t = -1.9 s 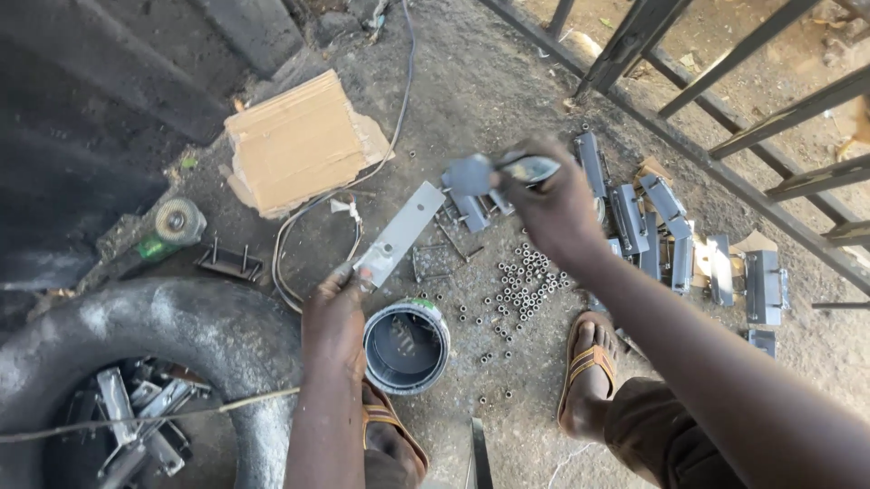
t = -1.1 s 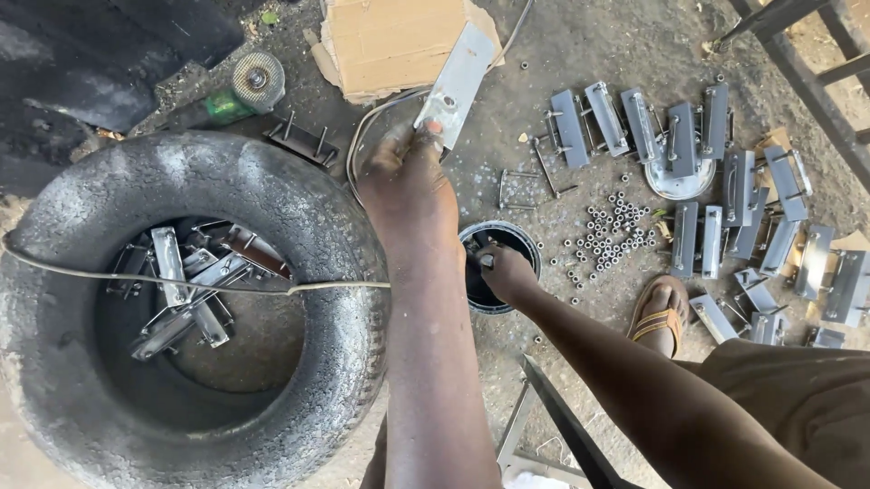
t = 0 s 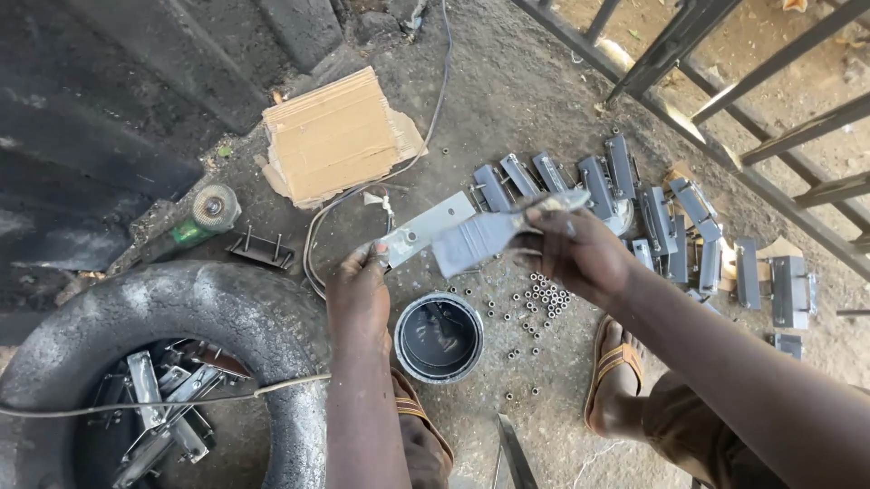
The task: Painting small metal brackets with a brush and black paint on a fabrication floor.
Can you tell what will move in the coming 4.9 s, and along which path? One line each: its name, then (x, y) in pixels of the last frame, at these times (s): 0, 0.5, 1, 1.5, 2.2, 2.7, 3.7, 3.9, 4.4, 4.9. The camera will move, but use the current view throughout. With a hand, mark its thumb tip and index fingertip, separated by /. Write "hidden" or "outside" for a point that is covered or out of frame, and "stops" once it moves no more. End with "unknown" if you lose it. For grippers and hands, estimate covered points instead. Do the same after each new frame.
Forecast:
paintbrush: (506, 228) (530, 199) (570, 168) (576, 164) (581, 145) (568, 157) (580, 164) (544, 164) (590, 163) (601, 150)
gray angle bracket with holes: (423, 231) (455, 230) (463, 225) (447, 228) (448, 218) (461, 208) (487, 238) (504, 231) (469, 223) (451, 215)
left hand: (385, 250)/(385, 244) (426, 239)/(426, 231) (413, 240)/(422, 236) (395, 245)/(397, 248) (405, 247)/(402, 247) (429, 257)/(425, 246) (442, 271)/(449, 253) (432, 275)/(460, 255) (418, 265)/(419, 243) (397, 261)/(404, 239)
right hand: (533, 218)/(518, 209) (548, 189)/(540, 175) (593, 165)/(590, 154) (601, 159)/(598, 145) (595, 143)/(590, 130) (584, 159)/(583, 139) (605, 138)/(595, 140) (566, 155)/(554, 159) (605, 156)/(599, 156) (619, 142)/(607, 146)

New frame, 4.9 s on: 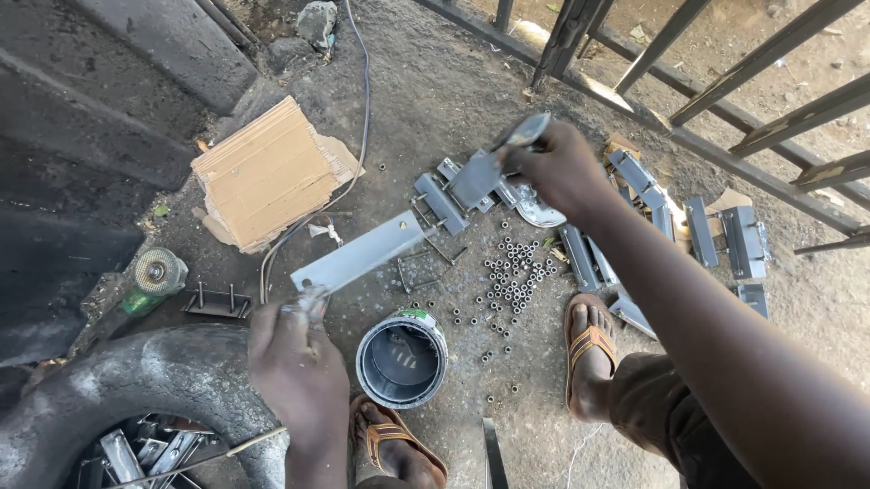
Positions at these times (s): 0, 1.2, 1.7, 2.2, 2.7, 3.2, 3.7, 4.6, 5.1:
paintbrush: (495, 162) (413, 230) (410, 248) (412, 234) (411, 237) (501, 148) (449, 249) (434, 222) (506, 267)
gray angle bracket with holes: (359, 255) (375, 277) (373, 262) (374, 262) (378, 261) (373, 260) (328, 265) (331, 256) (399, 225)
metal strip with two bolts: (408, 273) (408, 273) (408, 273) (408, 273) (408, 273) (408, 273) (408, 273) (428, 242) (447, 213)
left hand: (311, 314)/(311, 292) (342, 308)/(339, 298) (334, 314)/(329, 319) (336, 309)/(327, 317) (340, 305)/(329, 313) (333, 309)/(329, 302) (337, 315)/(330, 307) (344, 313)/(347, 303) (397, 284)/(398, 273)
right hand: (508, 152)/(501, 155) (421, 220)/(414, 206) (423, 243)/(405, 225) (435, 225)/(420, 211) (429, 232)/(412, 218) (513, 124)/(516, 133) (441, 260)/(448, 263) (429, 243)/(439, 242) (453, 227)/(454, 221)

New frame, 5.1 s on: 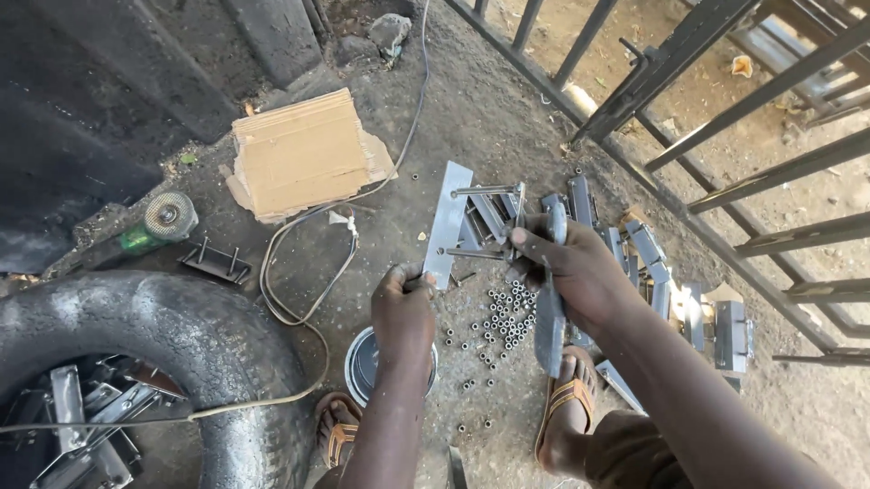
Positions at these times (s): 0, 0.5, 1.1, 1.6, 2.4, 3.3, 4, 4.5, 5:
paintbrush: (551, 288) (543, 286) (542, 290) (535, 288) (502, 294) (521, 255) (516, 251) (491, 292) (498, 284)
gray angle bracket with holes: (447, 225) (460, 223) (455, 225) (482, 238) (478, 342) (486, 264) (470, 256) (477, 295) (479, 297)
metal strip with two bolts: (510, 223) (507, 219) (505, 223) (501, 233) (485, 348) (488, 272) (474, 268) (492, 318) (492, 325)
left hand: (431, 281)/(432, 271) (439, 275)/(442, 266) (430, 281)/(432, 270) (449, 287)/(452, 277) (437, 328)/(452, 332) (453, 313)/(453, 313) (460, 322)/(442, 294) (491, 345)/(480, 311) (490, 360)/(478, 311)
right hand: (512, 237)/(508, 234) (502, 231)/(504, 234) (502, 231)/(503, 236) (500, 238)/(505, 236) (507, 299)/(469, 286) (507, 266)/(510, 282) (501, 257)/(503, 283) (492, 308)/(500, 321) (498, 301)/(504, 318)

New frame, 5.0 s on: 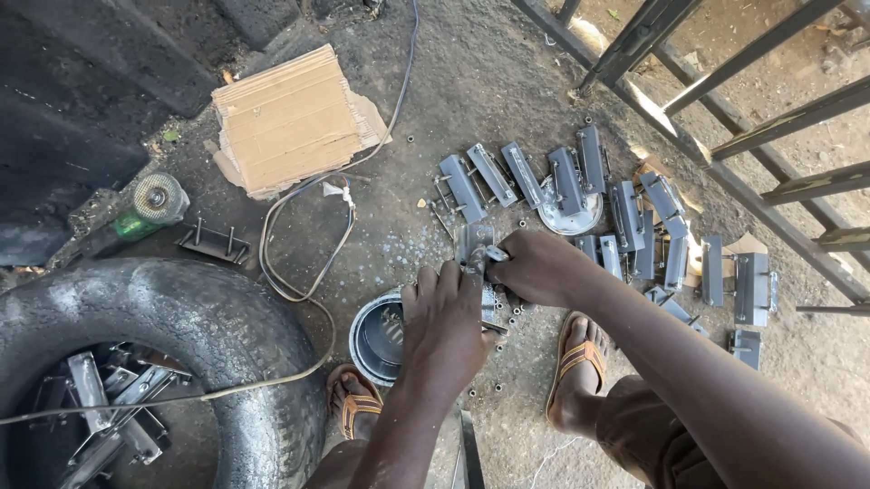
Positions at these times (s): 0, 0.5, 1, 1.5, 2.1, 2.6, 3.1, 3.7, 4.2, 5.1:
paintbrush: (498, 255) (560, 298) (554, 299) (567, 176) (507, 212) (502, 199) (509, 198) (507, 205) (574, 157) (553, 240)
gray angle bracket with holes: (477, 272) (475, 260) (475, 260) (457, 278) (462, 282) (460, 272) (461, 275) (460, 279) (495, 296) (547, 322)
metal strip with two bolts: (491, 302) (498, 286) (494, 286) (466, 295) (464, 294) (466, 292) (465, 294) (467, 297) (511, 334) hidden
left hand: (489, 338)/(475, 288) (506, 325)/(477, 289) (500, 324)/(476, 289) (485, 342)/(455, 287) (475, 340)/(463, 285) (475, 340)/(465, 276) (477, 340)/(466, 270) (483, 343)/(463, 276) (518, 372)/(504, 290) (533, 396)/(560, 344)
right hand: (498, 273)/(505, 291) (500, 263)/(499, 281) (489, 257)/(492, 277) (611, 119)/(567, 164) (524, 218)/(506, 211) (520, 206)/(502, 193) (526, 199)/(509, 193) (525, 199)/(508, 202) (596, 122)/(590, 136) (517, 202)/(547, 218)

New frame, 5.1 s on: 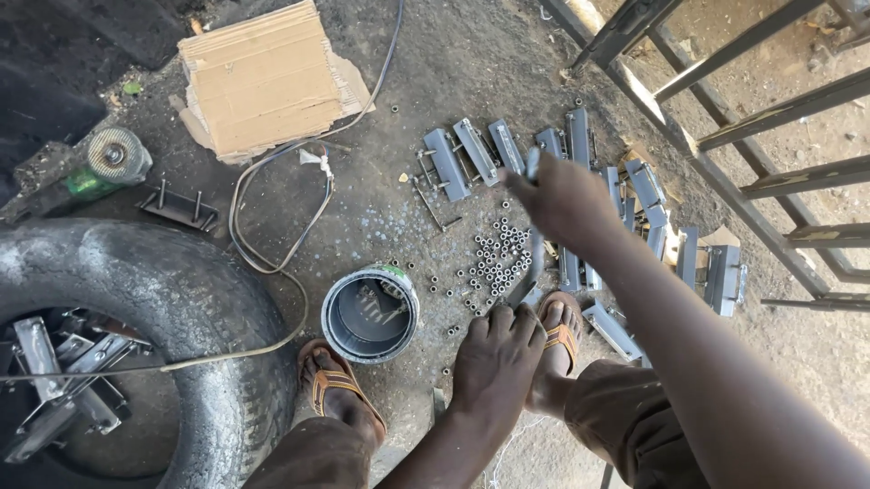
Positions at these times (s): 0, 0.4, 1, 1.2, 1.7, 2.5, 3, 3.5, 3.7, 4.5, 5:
paintbrush: (534, 217) (548, 212) (529, 219) (563, 184) (534, 174) (483, 210) (438, 221) (496, 232) (535, 227) (508, 254) (501, 253)
gray angle bracket with holes: (523, 302) (518, 304) (515, 299) (495, 276) (418, 225) (259, 209) (306, 231) (348, 222) (350, 201) (377, 201) (377, 207)
metal strip with two bolts: hidden hidden hidden hidden (396, 223) (230, 223) (274, 252) (311, 221) (316, 206) (331, 206) (330, 212)
metal strip with two bolts: (431, 205) (431, 205) (431, 205) (431, 205) (431, 205) (431, 205) (426, 199) (462, 196) (483, 138) (434, 154) (423, 157)
left hand: (505, 374)/(535, 324) (513, 389)/(534, 326) (501, 367)/(529, 314) (515, 344)/(510, 279) (418, 198)/(364, 203) (205, 187)/(177, 232) (240, 213)/(261, 266) (345, 210)/(283, 209) (380, 232)/(300, 174) (375, 257)/(302, 157) (370, 262)/(310, 162)
right hand: (500, 175)/(530, 194) (514, 166)/(549, 189) (502, 172)/(528, 199) (537, 128)/(556, 159) (497, 181)/(498, 188) (465, 223)/(477, 215) (423, 232)/(437, 224) (461, 218)/(463, 207) (497, 167)/(493, 160) (467, 194)/(463, 175) (457, 196)/(451, 179)

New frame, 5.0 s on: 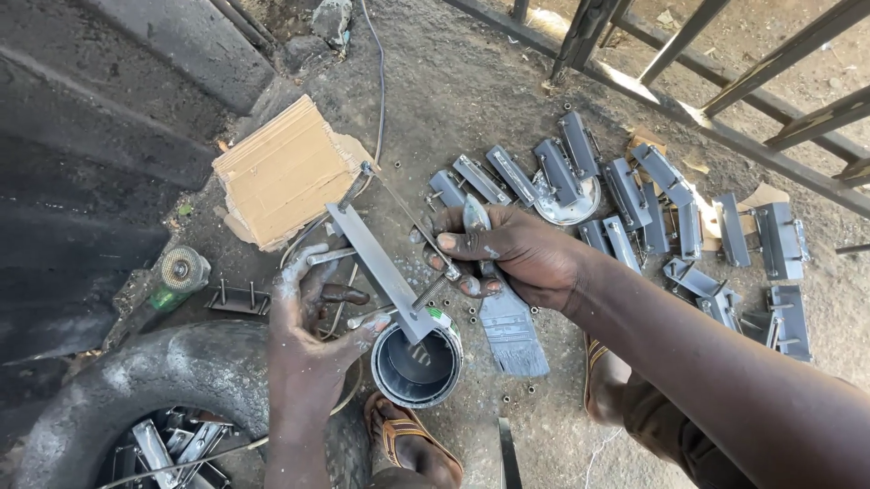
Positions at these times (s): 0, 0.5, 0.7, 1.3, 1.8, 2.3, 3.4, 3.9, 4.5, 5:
paintbrush: (499, 288) (498, 292) (496, 292) (496, 293) (496, 292) (494, 291) (486, 309) (490, 298) (524, 289) (548, 277)
gray angle bracket with holes: (382, 273) (382, 273) (383, 273) (378, 275) (374, 277) (384, 278) (404, 287) (407, 280) (443, 269) (462, 242)
metal strip with two bolts: (343, 288) (344, 288) (343, 287) (339, 288) (335, 291) (348, 292) (379, 295) (381, 290) (418, 284) (445, 259)
metal strip with two bolts: (409, 221) (410, 226) (411, 222) (411, 228) (408, 230) (397, 267) (426, 274) (426, 268) (445, 262) (467, 238)
left hand: (385, 323)/(319, 250) (387, 324)/(322, 246) (387, 323)/(318, 245) (388, 324)/(320, 247) (383, 324)/(313, 250) (397, 322)/(334, 253) (422, 329)/(371, 255) (412, 338)/(343, 257) (407, 329)/(358, 263) (415, 321)/(384, 292)
right hand: (445, 248)/(438, 232) (441, 255)/(435, 243) (443, 254)/(437, 237) (440, 260)/(433, 245) (436, 257)/(420, 235) (422, 291)/(415, 269) (422, 256)/(433, 277) (421, 264)/(427, 260) (434, 254)/(453, 259) (460, 238)/(469, 241)

